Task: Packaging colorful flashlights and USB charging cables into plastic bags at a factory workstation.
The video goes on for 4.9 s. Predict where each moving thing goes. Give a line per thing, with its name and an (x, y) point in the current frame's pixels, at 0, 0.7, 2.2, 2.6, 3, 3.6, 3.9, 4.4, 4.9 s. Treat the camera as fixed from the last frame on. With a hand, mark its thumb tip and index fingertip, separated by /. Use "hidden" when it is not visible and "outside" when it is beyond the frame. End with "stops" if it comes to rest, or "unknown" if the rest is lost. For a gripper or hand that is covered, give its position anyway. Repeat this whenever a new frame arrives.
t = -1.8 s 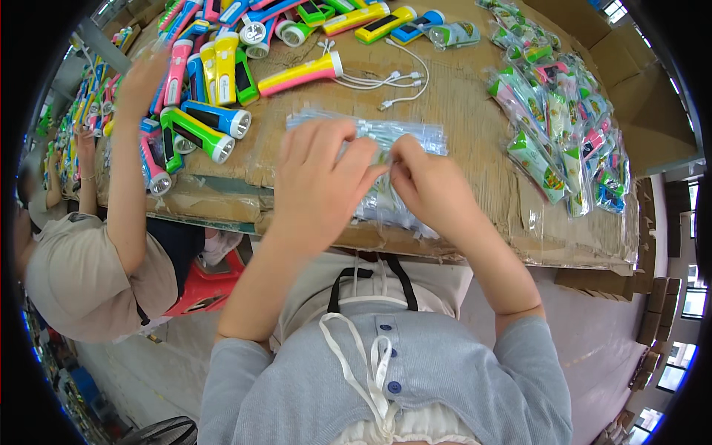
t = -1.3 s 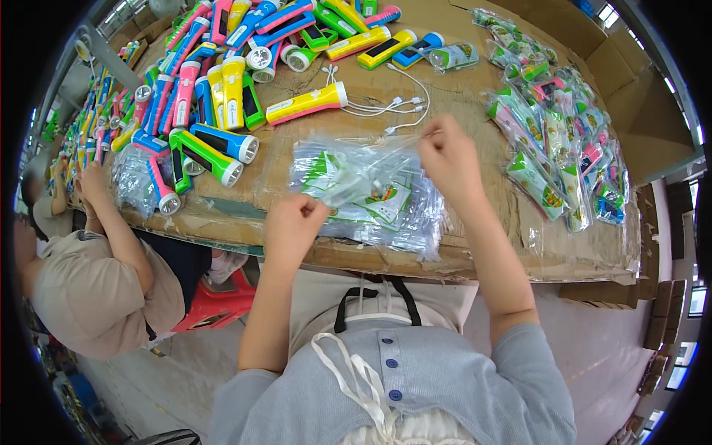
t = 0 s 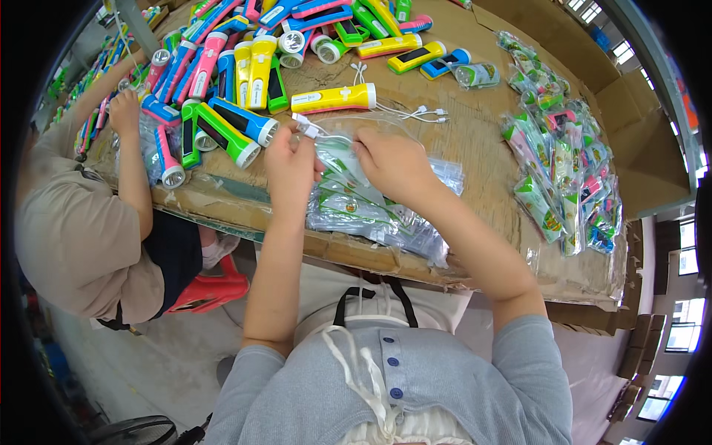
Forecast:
yellow and pink flashlight: (334, 99) (332, 101) (353, 152) (369, 160) (444, 200) (541, 184) hidden hidden hidden
clear printed plastic bag: (356, 178) (360, 175) (373, 161) (411, 183) (450, 200) (542, 180) (566, 152) hidden hidden
white USB cable: (332, 136) (358, 173) hidden hidden hidden hidden hidden hidden hidden
pile of bagged flashlights: (562, 161) (562, 161) (562, 161) (562, 161) (562, 161) (566, 155) (579, 140) stops
left hand: (311, 138)/(311, 129) (299, 148)/(302, 146) (383, 176)/(382, 156) (425, 186)/(429, 175) (413, 160)/(419, 157) (386, 154)/(385, 151) (393, 174)/(392, 161) (408, 179)/(407, 167) (403, 166)/(400, 159)
right hand: (359, 149)/(365, 146) (349, 102)/(355, 85) (416, 165)/(413, 153) (431, 189)/(445, 166) (507, 217)/(515, 204) (531, 201)/(550, 176) (559, 164)/(575, 153) (477, 77)/(488, 70) (479, 108)/(480, 104)

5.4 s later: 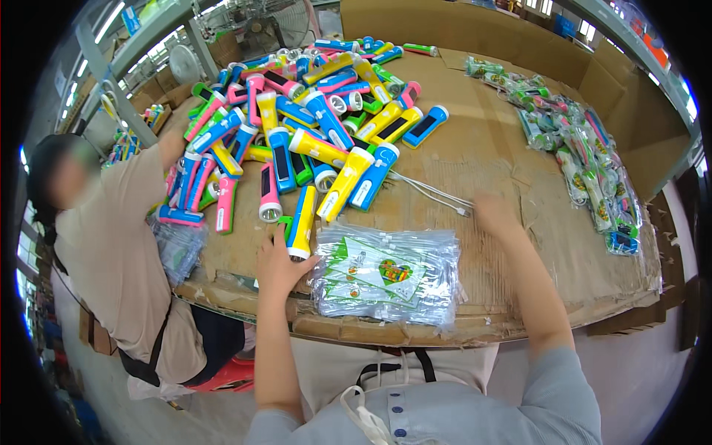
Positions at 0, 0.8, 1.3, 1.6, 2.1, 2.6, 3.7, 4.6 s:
white USB cable: (432, 191) (521, 201) (573, 230) stops
white USB cable: (434, 197) (525, 204) (584, 250) stops
yellow and green flashlight: (345, 184) (482, 155) (461, 176) stops
blue and yellow solar flashlight: (301, 222) (463, 150) (515, 177) (516, 172) (504, 169) (494, 167) stops
blue and yellow solar flashlight: hidden hidden (551, 165) (559, 179) (559, 179) (556, 179) (510, 169) (510, 169)
blue solar flashlight: hidden (286, 175) (280, 196) (294, 187) (368, 144) (449, 129) (417, 154) (417, 154)
heap of colorful flashlights: (311, 111) (362, 97) (337, 112) (338, 115) (379, 102) (421, 91) (364, 142) (364, 142)
left hand: (312, 258)/(280, 224) (451, 181)/(447, 144) (283, 202)/(249, 175) (306, 192)/(279, 173) (381, 153)/(364, 137) (454, 155)/(429, 126) (382, 247)/(382, 242) (385, 247)/(384, 244)
right hand: (470, 209)/(470, 205) (533, 215)/(534, 217) (528, 199)/(538, 176) (503, 186)/(508, 173) (490, 181)/(491, 169) (543, 195)/(558, 182) (398, 251)/(396, 244) (397, 244)/(402, 238)

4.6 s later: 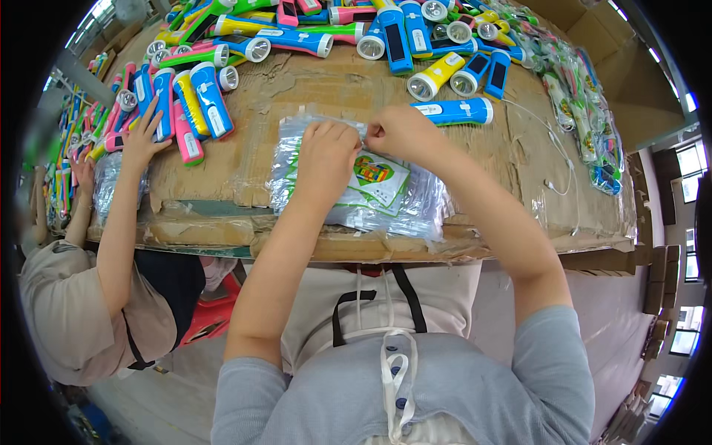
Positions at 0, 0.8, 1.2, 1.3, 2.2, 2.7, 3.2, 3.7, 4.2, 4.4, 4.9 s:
blue and green flashlight: (451, 112) (457, 110) (416, 97) (338, 123) (349, 176) (324, 170) (347, 177) (330, 171) (390, 161) (353, 166) (483, 136)
clear printed plastic bag: (362, 167) (354, 188) (353, 188) (337, 186) (352, 179) (332, 184) (348, 183) (333, 179) (388, 160) (383, 168) (489, 136)
white USB cable: (554, 145) (554, 145) (554, 145) (554, 145) (546, 125) (264, 165) outside hidden hidden hidden hidden
left hand: (358, 149)/(356, 144) (326, 199)/(311, 191) (303, 159)/(296, 152) (293, 140)/(288, 139) (280, 156)/(273, 154) (286, 141)/(283, 149) (279, 143)/(278, 148) (281, 135)/(280, 141) (381, 145)/(372, 127) (425, 156)/(413, 155) (314, 134)/(309, 130)
right hand: (371, 146)/(376, 140) (453, 95)/(477, 108) (402, 81)/(427, 71) (344, 139)/(370, 86) (545, 108)/(547, 107) (346, 158)/(346, 145) outside (374, 201)/(370, 197) (414, 167)/(410, 150) (427, 162)/(433, 149) (539, 113)/(546, 114)

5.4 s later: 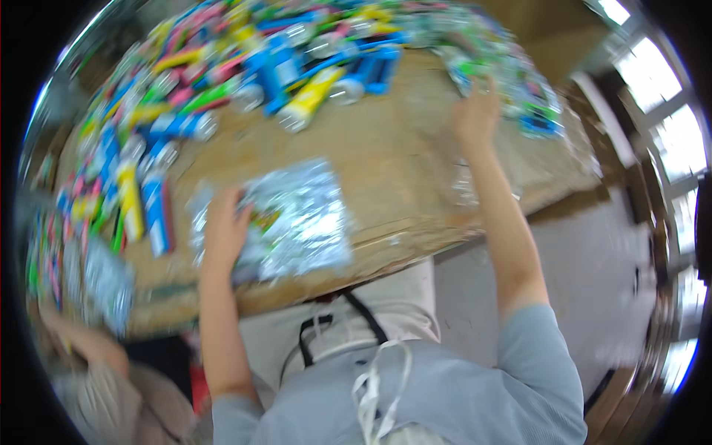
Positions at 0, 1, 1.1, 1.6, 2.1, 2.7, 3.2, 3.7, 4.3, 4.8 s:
blue and green flashlight: (467, 69) (457, 95) stops
clear printed plastic bag: (467, 69) (457, 95) stops
white USB cable: (496, 144) (496, 144) (496, 144) (496, 144) (496, 144) (481, 147) (469, 152) (384, 79) (221, 246) (224, 244)
yellow and green flashlight: (310, 98) (310, 98) (310, 98) (310, 98) (310, 98) (310, 98) (310, 98) (310, 98) (310, 98) (276, 81)
clear printed plastic bag: (273, 220) (259, 225) (259, 225) (258, 229) (238, 245) (251, 257) (253, 252) (256, 252) (242, 244) (246, 238)
left hand: (247, 209)/(240, 193) (249, 213)/(242, 211) (246, 214)/(239, 214) (243, 218)/(235, 218) (249, 306)/(235, 304) (213, 258)/(197, 244) (209, 259)/(203, 254) (203, 244)/(201, 245) (181, 232)/(181, 240) (189, 234)/(189, 238)
right hand: (463, 93)/(470, 78) (261, 208)/(263, 200) (252, 210)/(256, 203) (250, 212)/(255, 206) (320, 132)/(325, 126) (476, 126)/(481, 123) (481, 128)/(484, 126) (407, 74)/(394, 67) (266, 183)/(253, 188) (257, 98)/(277, 57)

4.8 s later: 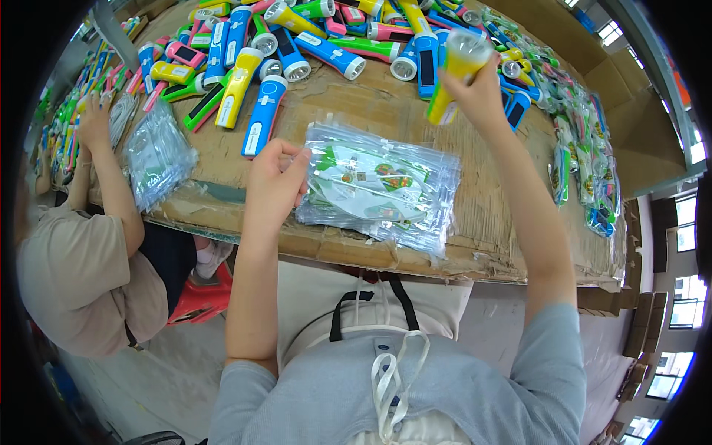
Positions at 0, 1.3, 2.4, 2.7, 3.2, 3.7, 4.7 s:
white USB cable: hidden hidden (568, 244) (568, 244) (568, 244) (555, 215) (337, 173)
yellow and green flashlight: (456, 76) (487, 134) hidden hidden hidden hidden hidden
clear printed plastic bag: (365, 187) (493, 134) hidden hidden hidden hidden hidden
clear printed plastic bag: hidden (388, 178) (381, 179) (381, 174) (371, 199) (369, 197) (350, 179)
left hand: (308, 152)/(302, 157) (372, 141)/(371, 131) (360, 157)/(360, 149) (361, 160)/(360, 154) (348, 240)/(342, 231) (325, 176)/(314, 152) (300, 140)/(292, 147)
right hand: (435, 78)/(462, 56) (564, 130)/(572, 132) (430, 178)/(434, 168) (371, 150)/(381, 133) (535, 170)/(541, 170) (552, 208)/(561, 213) (374, 163)/(369, 155)

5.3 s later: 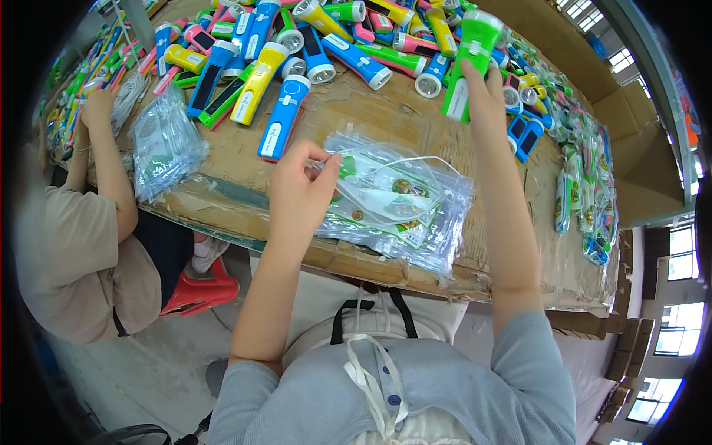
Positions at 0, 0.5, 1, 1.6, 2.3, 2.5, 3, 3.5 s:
white USB cable: (412, 162) (487, 150) (483, 148) hidden hidden hidden hidden hidden
green and blue flashlight: (471, 65) (398, 189) (414, 196) (408, 191) (428, 202) (416, 192) (497, 189) (612, 193)
clear printed plastic bag: (380, 198) (404, 203) (407, 206) (405, 193) (436, 205) (440, 201) (498, 187) (612, 193)
left hand: (342, 158)/(332, 161) (359, 144)/(349, 148) (352, 142)/(341, 143) (325, 135)/(329, 123) (403, 174)/(402, 169) (433, 174)/(429, 167) (390, 152)/(389, 147) (442, 184)/(438, 181)
right hand: (457, 71)/(472, 69) (395, 210)/(401, 183) (440, 137)/(447, 124) (425, 184)/(428, 167) (434, 174)/(446, 159) (428, 175)/(441, 162) (512, 159)/(522, 164) unknown

